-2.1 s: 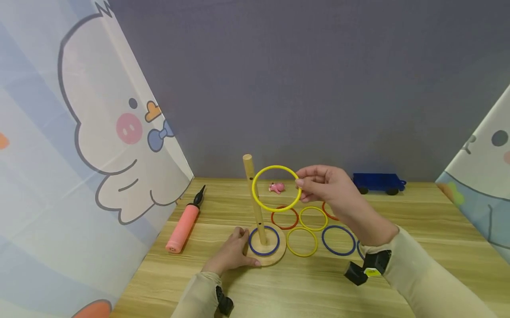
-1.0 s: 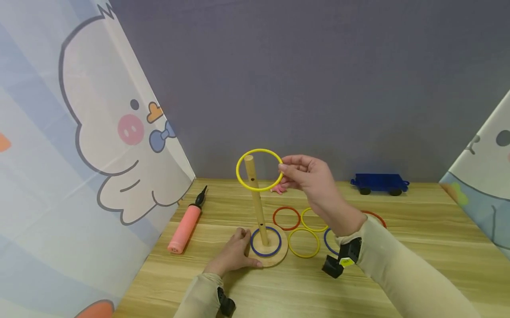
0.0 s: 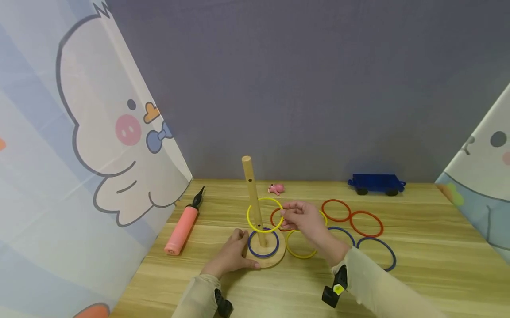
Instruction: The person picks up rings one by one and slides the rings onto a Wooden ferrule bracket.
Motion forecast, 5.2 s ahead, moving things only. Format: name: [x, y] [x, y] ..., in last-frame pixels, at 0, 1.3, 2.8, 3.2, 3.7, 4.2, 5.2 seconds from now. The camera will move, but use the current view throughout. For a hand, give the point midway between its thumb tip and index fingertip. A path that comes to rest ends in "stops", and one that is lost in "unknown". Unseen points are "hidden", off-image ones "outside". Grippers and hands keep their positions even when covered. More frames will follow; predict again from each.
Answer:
yellow plastic ring: [265, 216] [264, 242] [270, 241] stops
blue plastic ring: [376, 254] [376, 254] [376, 254] [376, 254] [376, 254] [376, 253] [366, 263]
right hand: [281, 214] [278, 242] [349, 254] [381, 259] [404, 258] [399, 263] [387, 267]

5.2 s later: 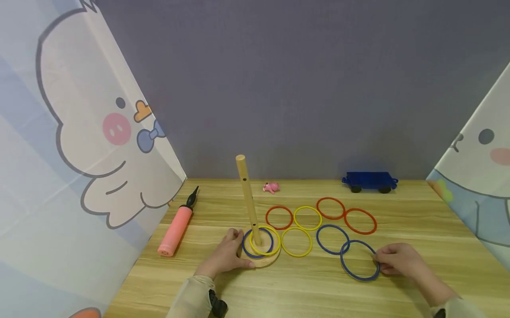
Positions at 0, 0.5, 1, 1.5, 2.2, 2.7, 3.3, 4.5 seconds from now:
blue plastic ring: [360, 261] [336, 253] [320, 242] [306, 233] [291, 210] [279, 196] [257, 180] [251, 173]
right hand: [381, 264] [356, 255] [337, 240] [325, 230] [310, 204] [299, 190] [280, 173] [270, 172]

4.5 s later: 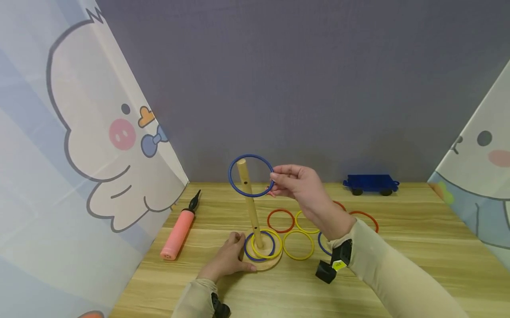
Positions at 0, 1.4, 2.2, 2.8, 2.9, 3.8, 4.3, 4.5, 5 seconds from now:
blue plastic ring: [252, 176] [261, 235] [261, 242] stops
right hand: [271, 175] [275, 233] [278, 244] [314, 241] [324, 241] [354, 248] [354, 254] [354, 254] [346, 251]

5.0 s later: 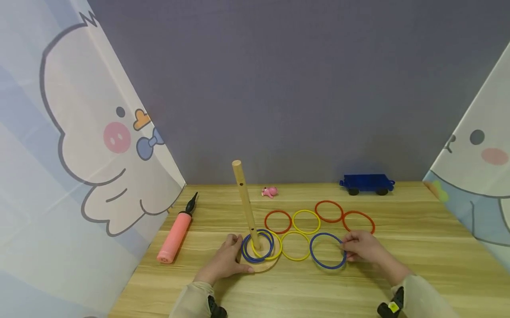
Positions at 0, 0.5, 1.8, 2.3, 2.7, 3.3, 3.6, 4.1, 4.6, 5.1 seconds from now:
blue plastic ring: [328, 251] [318, 244] [292, 218] [281, 209] [269, 196] [249, 176] [247, 174] [252, 185] [259, 202] [260, 219]
right hand: [344, 251] [335, 243] [311, 217] [301, 205] [291, 192] [270, 174] [268, 171] [270, 183] [275, 201] [274, 218]

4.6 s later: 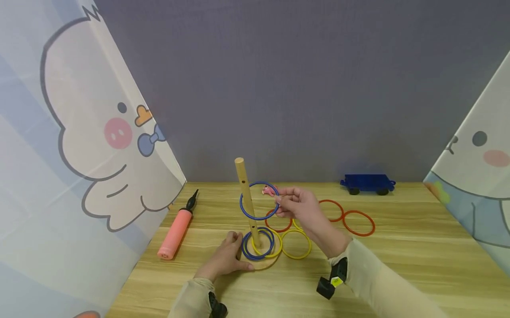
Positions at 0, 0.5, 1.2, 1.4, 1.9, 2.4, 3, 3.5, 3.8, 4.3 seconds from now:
blue plastic ring: [260, 201] [260, 217] [259, 241] stops
yellow plastic ring: [297, 244] [297, 244] [297, 244] [297, 244] [297, 244] [297, 246] [300, 253] [304, 250] [302, 237] [292, 220]
right hand: [277, 199] [275, 216] [272, 239] [276, 239] [303, 240] [313, 250] [317, 255] [317, 245] [317, 232] [309, 213]

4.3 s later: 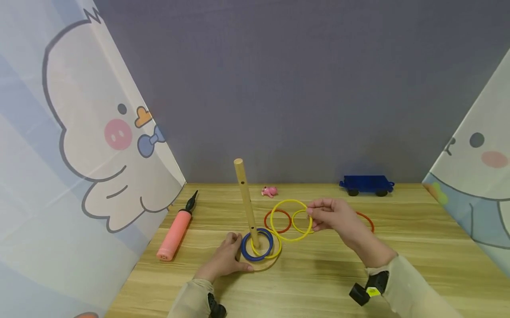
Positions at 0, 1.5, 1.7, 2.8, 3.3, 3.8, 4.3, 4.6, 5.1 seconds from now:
yellow plastic ring: [291, 220] [265, 179] [262, 176] [252, 181] [258, 203] [259, 227] [260, 240] stops
right hand: [308, 214] [287, 173] [283, 169] [270, 177] [274, 200] [272, 225] [273, 237] [274, 238] [291, 240]

